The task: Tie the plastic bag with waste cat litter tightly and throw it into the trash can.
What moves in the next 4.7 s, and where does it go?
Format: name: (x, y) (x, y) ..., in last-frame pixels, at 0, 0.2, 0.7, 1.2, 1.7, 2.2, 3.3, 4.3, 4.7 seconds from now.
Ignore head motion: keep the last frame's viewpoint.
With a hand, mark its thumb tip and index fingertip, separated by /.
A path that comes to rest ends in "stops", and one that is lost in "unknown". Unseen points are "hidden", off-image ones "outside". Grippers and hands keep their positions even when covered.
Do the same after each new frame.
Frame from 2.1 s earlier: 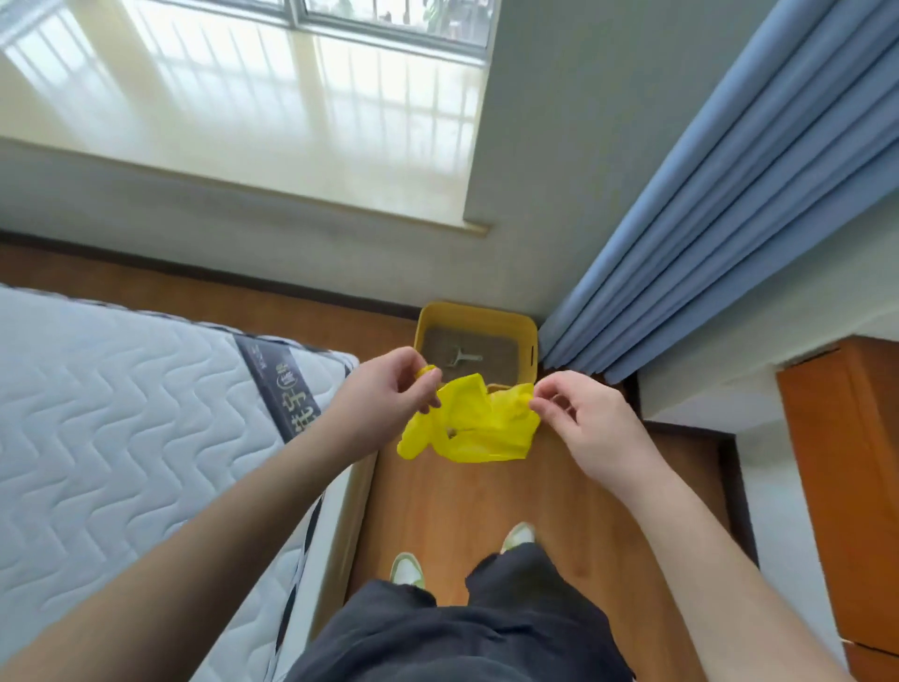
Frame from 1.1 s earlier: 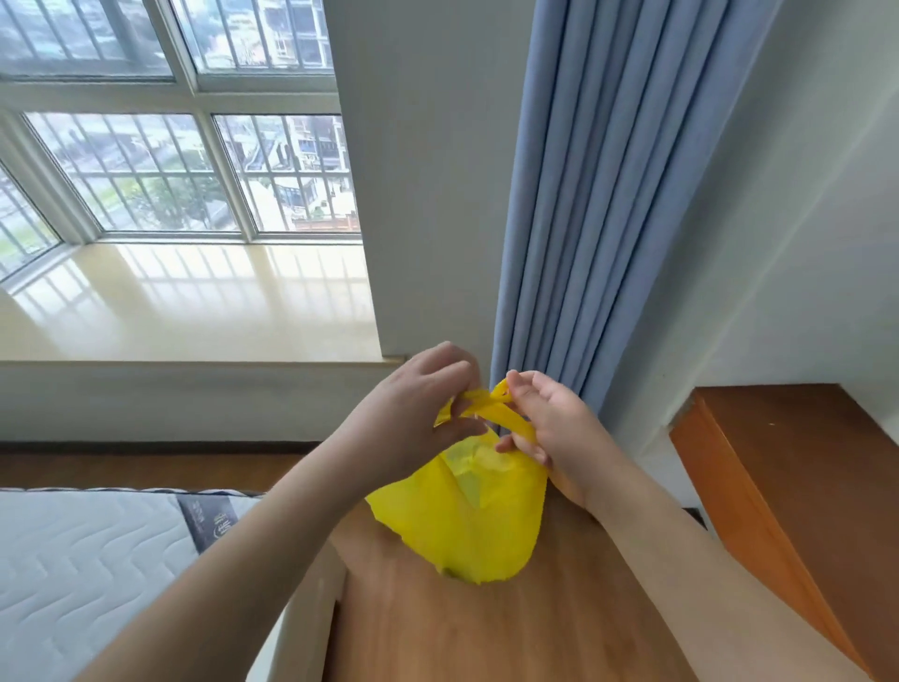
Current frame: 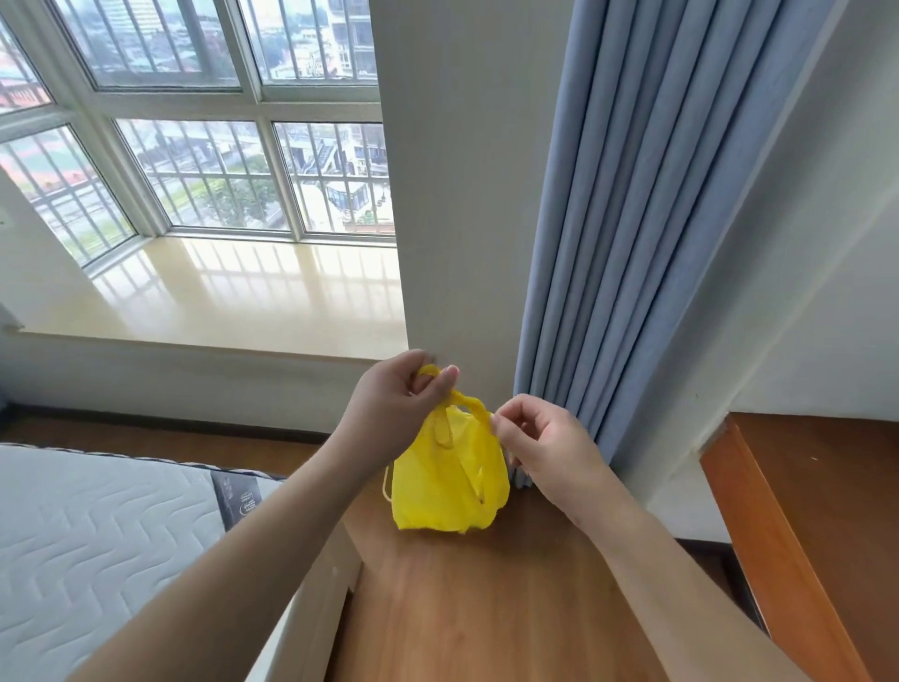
yellow plastic waste bag: (448, 468) (464, 453) (473, 465) (559, 517) outside outside hidden hidden hidden
left hand: (451, 368)/(417, 395) (400, 364)/(372, 391) (374, 373)/(366, 398) (529, 512)/(520, 452) (582, 616)/(575, 593) outside unknown
right hand: (488, 416)/(493, 435) (541, 436)/(550, 454) (604, 445)/(614, 461) (568, 467)/(558, 482) (737, 575)/(699, 596) outside unknown

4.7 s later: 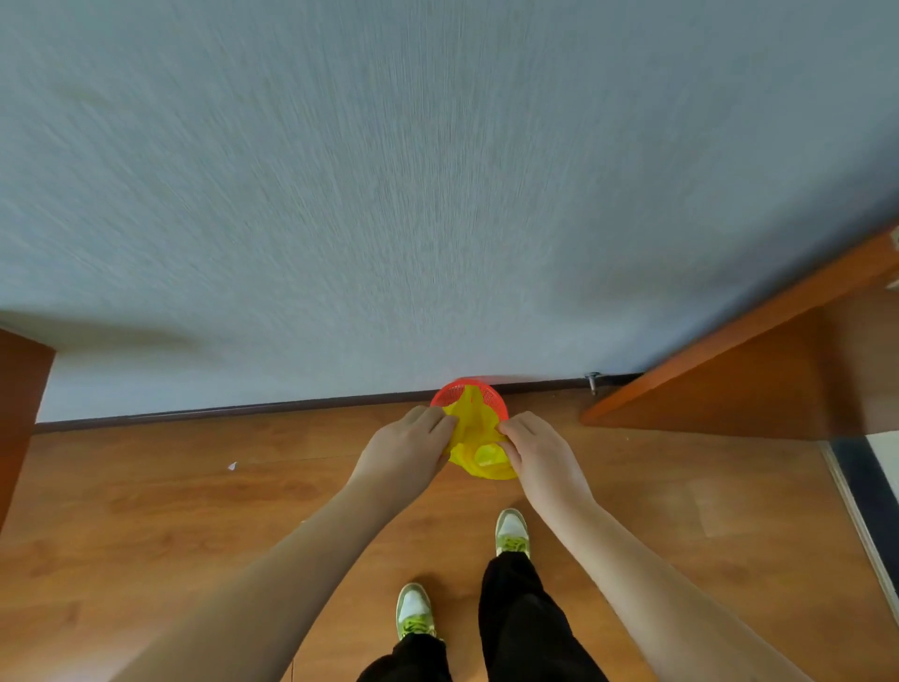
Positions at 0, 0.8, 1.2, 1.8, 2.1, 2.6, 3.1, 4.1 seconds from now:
left hand: (441, 461)/(447, 434) (459, 440)/(458, 427) (463, 434)/(458, 423) (465, 437)/(456, 408) (459, 442)/(448, 414) (428, 449)/(409, 419) (369, 544)/(344, 474) outside
right hand: (503, 446)/(499, 436) (489, 428)/(485, 418) (482, 435)/(481, 420) (478, 438)/(480, 421) (480, 443)/(484, 420) (463, 452)/(466, 425) (453, 489)/(459, 437) outside

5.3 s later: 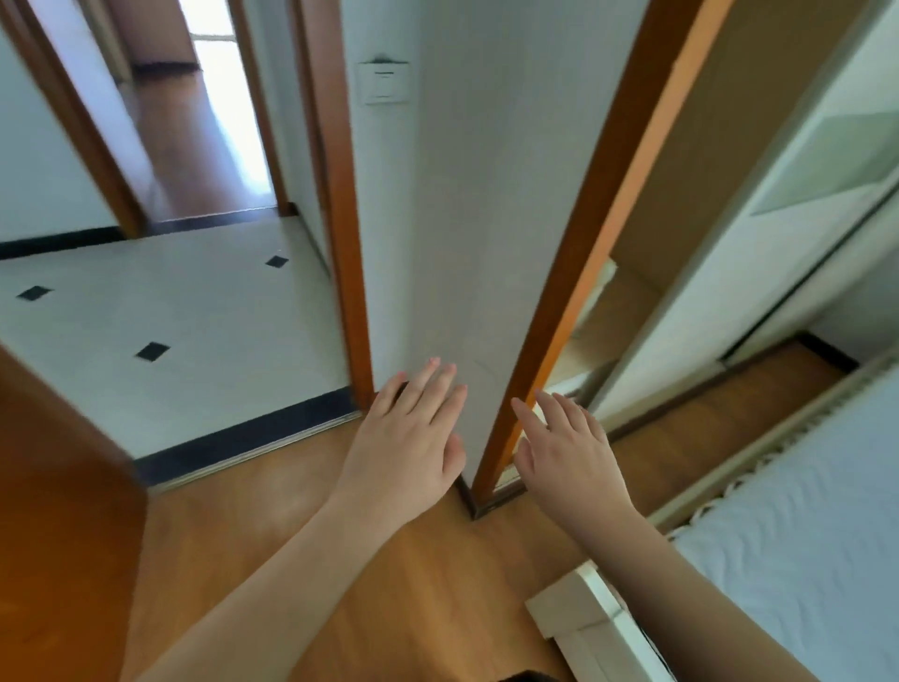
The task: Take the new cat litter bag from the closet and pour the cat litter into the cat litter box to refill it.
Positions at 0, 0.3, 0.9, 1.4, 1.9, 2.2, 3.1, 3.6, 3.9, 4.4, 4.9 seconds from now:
cream and yellow cat litter bag: (600, 285) (600, 285) (600, 285) (600, 285) (600, 285) (589, 246) (600, 282) (678, 343) (753, 387) (879, 420) outside
left hand: (459, 430)/(455, 389) (560, 422)/(554, 377) (697, 341)/(678, 308) (676, 279)/(665, 248) (644, 264)/(637, 233) (633, 261)/(614, 245) (627, 281)/(626, 241) (710, 297)/(720, 252) (782, 330)/(757, 324) outside outside
right hand: (521, 441)/(522, 405) (605, 433)/(611, 398) (736, 376)/(737, 346) (710, 310)/(710, 283) (657, 262)/(654, 244) (623, 260)/(624, 242) (639, 274)/(631, 281) (754, 304)/(744, 317) (880, 347)/(863, 349) outside outside

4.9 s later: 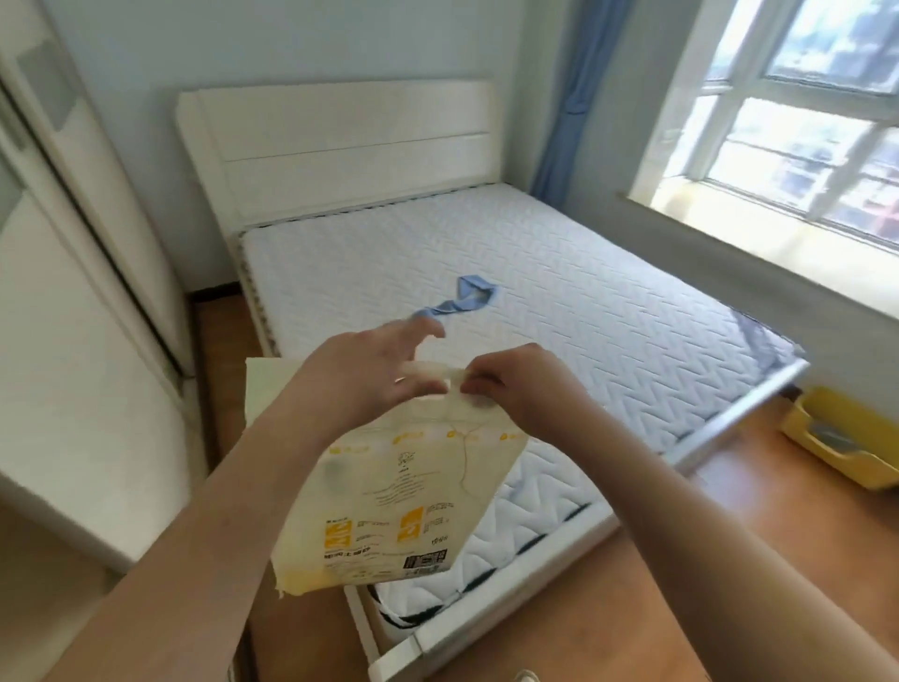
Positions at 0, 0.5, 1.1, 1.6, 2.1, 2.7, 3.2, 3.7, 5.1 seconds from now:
cream and yellow cat litter bag: (389, 478) (618, 500) (886, 564) outside outside outside outside outside outside
left hand: (452, 381)/(443, 332) (618, 450)/(613, 435) outside outside outside outside outside outside outside
right hand: (465, 381)/(468, 394) (728, 455)/(717, 458) outside outside outside outside outside outside outside

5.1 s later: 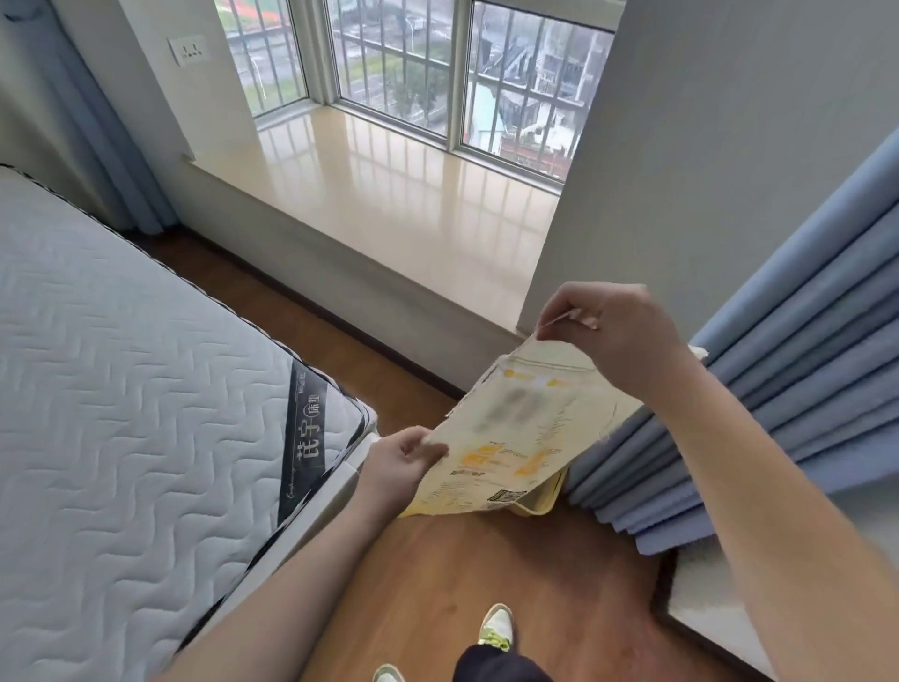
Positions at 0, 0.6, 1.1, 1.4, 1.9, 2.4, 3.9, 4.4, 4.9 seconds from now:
cream and yellow cat litter bag: (520, 427) (505, 425) (534, 366) (508, 386) (465, 442) (463, 442) (463, 447) (469, 444) (470, 441)
left hand: (447, 445)/(443, 454) (450, 414)/(445, 424) (472, 398)/(468, 405) (428, 448)/(428, 449) (402, 483)/(407, 477) (409, 457)/(408, 457) (435, 429)/(432, 424) (431, 438)/(425, 423) (430, 426)/(429, 427)
right hand: (539, 329)/(542, 330) (493, 402)/(482, 392) (502, 381)/(496, 390) (473, 401)/(468, 410) (471, 419)/(473, 426) (476, 424)/(478, 425) (469, 426)/(471, 427) (467, 424)/(466, 425) (482, 418)/(481, 419)

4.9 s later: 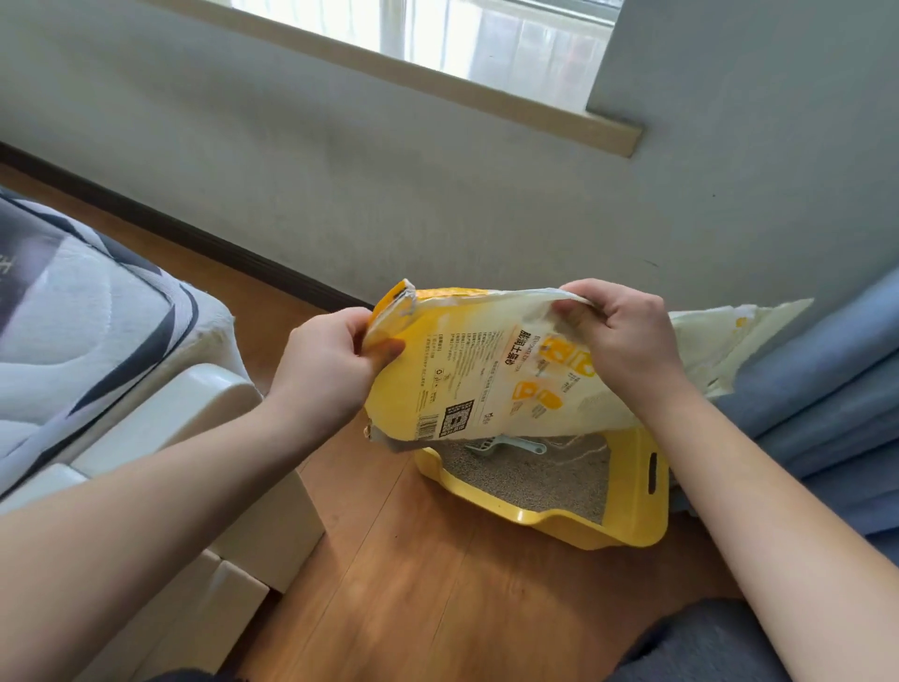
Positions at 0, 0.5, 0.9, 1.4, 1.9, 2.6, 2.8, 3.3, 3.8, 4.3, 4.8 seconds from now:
cream and yellow cat litter bag: (527, 366) (495, 376) (483, 371) (474, 370) (480, 372) (472, 373) (474, 373) (483, 370) (459, 356) (452, 344) (529, 369)
left hand: (403, 334)/(401, 340) (377, 312)/(365, 328) (373, 308)/(359, 319) (384, 307)/(370, 314) (388, 302)/(375, 310) (386, 300)/(376, 304) (390, 303)/(380, 306) (408, 317)/(390, 315) (380, 286)/(363, 291) (381, 278)/(364, 279) (439, 319)/(420, 318)
right hand: (555, 293)/(548, 302) (555, 324)/(556, 320) (556, 324)/(557, 327) (551, 326)/(556, 328) (552, 328)/(558, 331) (554, 332)/(560, 338) (556, 330)/(561, 335) (569, 316)/(568, 316) (543, 303)/(542, 305) (537, 292)/(535, 296) (603, 311)/(599, 312)

